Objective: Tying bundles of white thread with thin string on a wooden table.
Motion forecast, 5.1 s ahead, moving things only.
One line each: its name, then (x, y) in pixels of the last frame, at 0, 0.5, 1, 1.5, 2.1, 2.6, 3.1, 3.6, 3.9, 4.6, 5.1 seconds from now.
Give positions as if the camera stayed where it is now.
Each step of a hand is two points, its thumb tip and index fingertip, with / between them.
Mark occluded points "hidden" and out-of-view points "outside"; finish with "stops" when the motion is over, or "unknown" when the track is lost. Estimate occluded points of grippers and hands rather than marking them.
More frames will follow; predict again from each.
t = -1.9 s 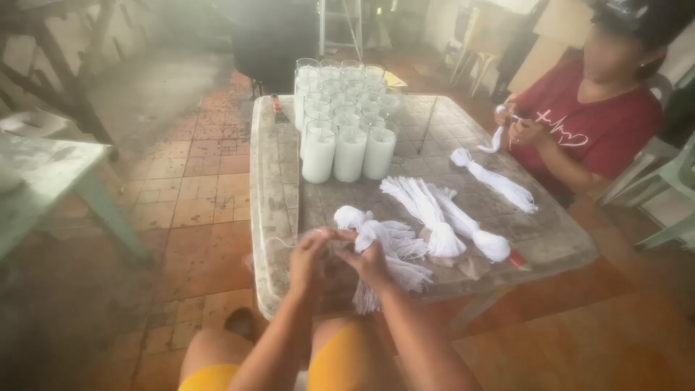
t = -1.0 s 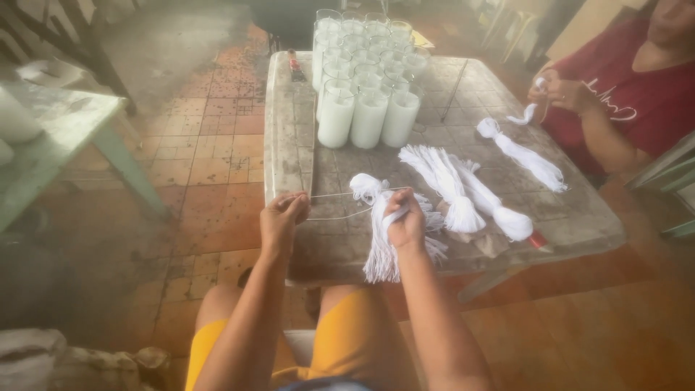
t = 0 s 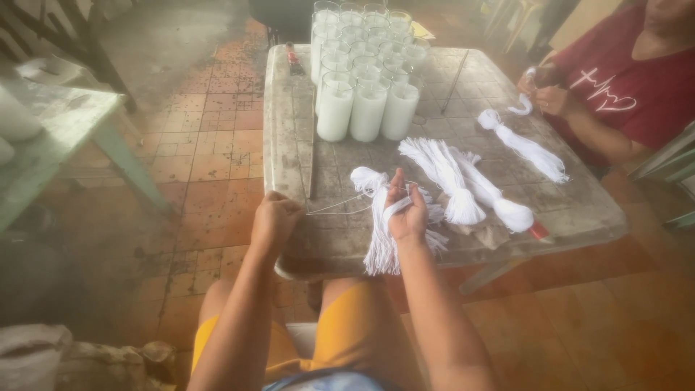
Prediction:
small white thread bundle: (393, 211) (389, 216) (379, 219) (376, 206) (383, 205) (386, 201) (387, 201) (392, 202) (390, 202) (378, 216) (382, 205)
thin white string: (331, 211) (317, 199) (309, 212) (285, 219) (290, 226) (307, 227) stops
left hand: (297, 217)/(300, 213) (276, 208)/(272, 208) (244, 216)/(238, 215) (353, 208)/(352, 201) (368, 202)/(371, 202) (363, 189)/(361, 190) (362, 200)/(361, 203) (363, 198)/(362, 197) (363, 199)/(362, 196) (363, 196)/(363, 195) (352, 200)/(355, 200)
right hand: (413, 182)/(410, 184) (408, 181)/(408, 188) (370, 195)/(373, 192) (351, 204)/(348, 212) (362, 202)/(366, 208) (366, 194)/(365, 196) (366, 192)/(363, 196) (367, 196)/(367, 201) (366, 195)/(366, 202) (385, 186)/(379, 194) (356, 198)/(364, 202)

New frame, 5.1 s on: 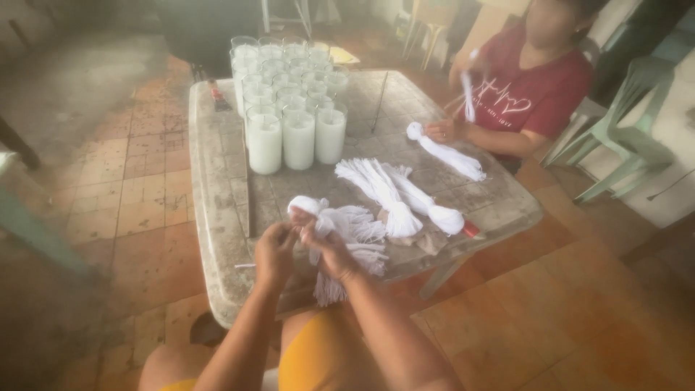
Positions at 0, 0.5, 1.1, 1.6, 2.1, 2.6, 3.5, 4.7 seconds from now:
small white thread bundle: (323, 230) (308, 229) (390, 225) (345, 214) (335, 210) (340, 210) (376, 214) (348, 246)
thin white string: (248, 265) (243, 268) (340, 234) hidden hidden hidden hidden hidden
thin white string: hidden hidden hidden hidden hidden hidden (113, 265) (280, 225)
left hand: (295, 229)/(298, 229) (301, 242)/(307, 243) (311, 252)/(304, 241) (298, 227)/(302, 222) (300, 222)/(302, 220) (302, 216)/(301, 213) (190, 219)/(187, 230) (214, 233)/(213, 226)
right hand: (296, 228)/(304, 230) (273, 252)/(282, 194) (433, 167)/(463, 163) (319, 221)/(341, 182) (307, 214)/(322, 209) (312, 211)/(327, 221) (353, 200)/(359, 193) (362, 204)/(362, 206)

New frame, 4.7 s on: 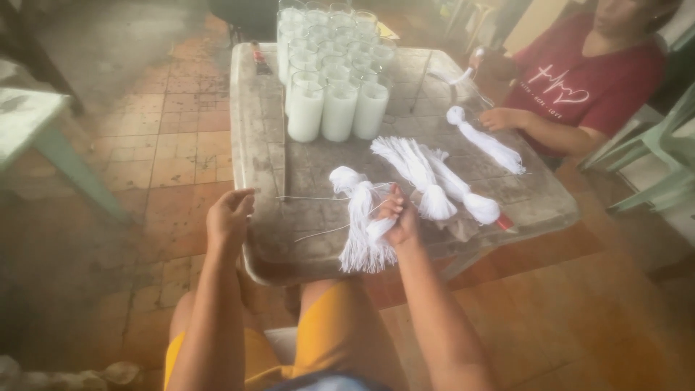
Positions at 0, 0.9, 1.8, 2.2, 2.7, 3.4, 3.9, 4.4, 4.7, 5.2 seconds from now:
small white thread bundle: (379, 228) (379, 230) (377, 226) (369, 217) (362, 231) (332, 261) (341, 257) (345, 254) (342, 263) (385, 256)
thin white string: (315, 199) (323, 224) (305, 216) (310, 244) (324, 234) (321, 217) (330, 231) (335, 227) (331, 235) (368, 234)
left hand: (252, 198)/(251, 191) (287, 240)/(290, 237) (255, 240)/(255, 238) (287, 212)/(291, 195) (331, 232)/(330, 226) (315, 221)/(314, 225) (325, 232)/(324, 239) (326, 231)/(327, 230) (329, 230)/(328, 231) (333, 246)/(333, 246)
right hand: (398, 187)/(398, 189) (398, 188)/(396, 186) (391, 189)/(394, 192) (338, 210)/(344, 211) (329, 228)/(330, 231) (325, 226)/(324, 229) (334, 228)/(329, 229) (348, 220)/(345, 229) (341, 243)/(345, 255) (432, 191)/(426, 174)

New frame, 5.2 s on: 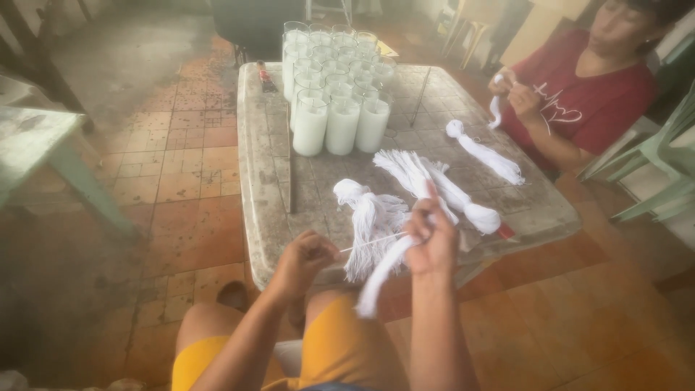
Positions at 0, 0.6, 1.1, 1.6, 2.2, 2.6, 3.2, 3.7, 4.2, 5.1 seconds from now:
small white thread bundle: (389, 264) (401, 237) (404, 241) (405, 242) (401, 243) (398, 244) (385, 235) (372, 238) (377, 230) (376, 229)
thin white string: hidden hidden hidden hidden hidden (311, 193) (227, 252) (320, 243) (317, 244) (312, 236)
left hand: (338, 255)/(338, 254) (349, 202)/(351, 199) (345, 197)/(347, 197) (342, 202)/(348, 199) (351, 197)/(350, 196) (281, 193)/(280, 192) (300, 206)/(305, 212) (304, 211)/(301, 215) (287, 215)/(286, 217) (269, 253)/(269, 251)
right hand: (432, 200)/(427, 184) (371, 205)/(385, 190) (373, 206)/(385, 189) (374, 208)/(385, 190) (369, 209)/(383, 190) (361, 214)/(382, 188) (348, 220)/(346, 214) (378, 206)/(373, 208) (391, 200)/(385, 205) (392, 198)/(386, 209)

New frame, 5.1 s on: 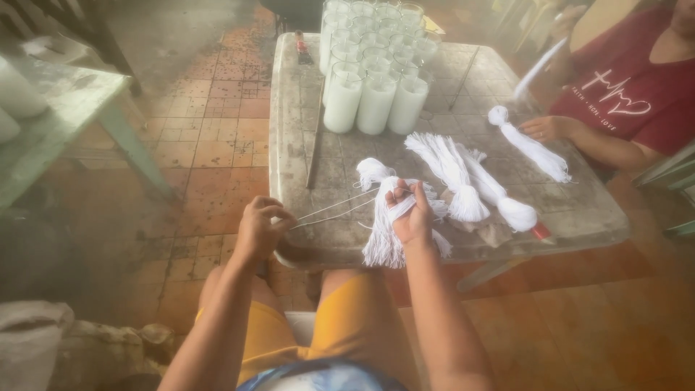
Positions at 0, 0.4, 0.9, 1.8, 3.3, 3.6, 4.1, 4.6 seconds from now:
small white thread bundle: (400, 210) (398, 209) (419, 215) (411, 214) (409, 223) (426, 211) (387, 230) (343, 278)
thin white string: (335, 210) (334, 211) (331, 206) (360, 215) (322, 194) (335, 214) (279, 224) (276, 233)
left hand: (291, 221)/(291, 220) (290, 231)/(289, 228) (281, 227)/(279, 221) (344, 212)/(341, 209) (254, 200)/(259, 200) (267, 207)/(271, 204) (355, 222)/(354, 217) (351, 249)/(355, 249)
right hand: (419, 179)/(412, 190) (415, 179)/(408, 189) (434, 178)/(429, 183) (436, 191)/(431, 192) (412, 192)/(415, 195) (392, 201)/(395, 208) (351, 219)/(352, 226) (336, 234)/(326, 236)

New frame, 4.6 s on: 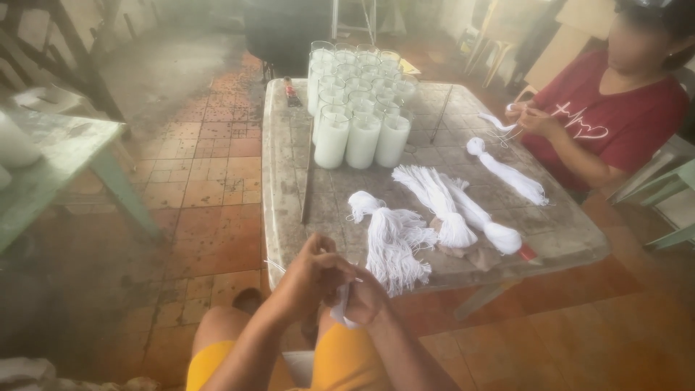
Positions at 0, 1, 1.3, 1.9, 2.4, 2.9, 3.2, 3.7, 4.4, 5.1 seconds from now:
small white thread bundle: (340, 307) (362, 276) (372, 267) (350, 289) (347, 285) (421, 269) (460, 219) (395, 219) (381, 221) (385, 236)
thin white string: (274, 266) (348, 245) (350, 249) (329, 254) hidden hidden hidden hidden hidden hidden
thin white string: hidden hidden hidden hidden hidden hidden hidden (329, 204) (294, 249) (322, 242)
left hand: (346, 278)/(350, 277) (343, 249)/(341, 254) (343, 251)/(343, 251) (344, 248)/(344, 252) (349, 265)/(352, 267) (365, 274)/(366, 282) (346, 221)/(346, 216) (303, 209)/(304, 207) (360, 224)/(358, 227) (284, 223)/(283, 225)
right hand: (331, 264)/(321, 267) (352, 247)/(352, 251) (360, 243)/(356, 250) (335, 285)/(337, 288) (331, 284)/(339, 238) (464, 212)/(474, 188) (432, 186)/(440, 180) (378, 201)/(386, 196) (348, 225)/(349, 227) (397, 207)/(394, 214)

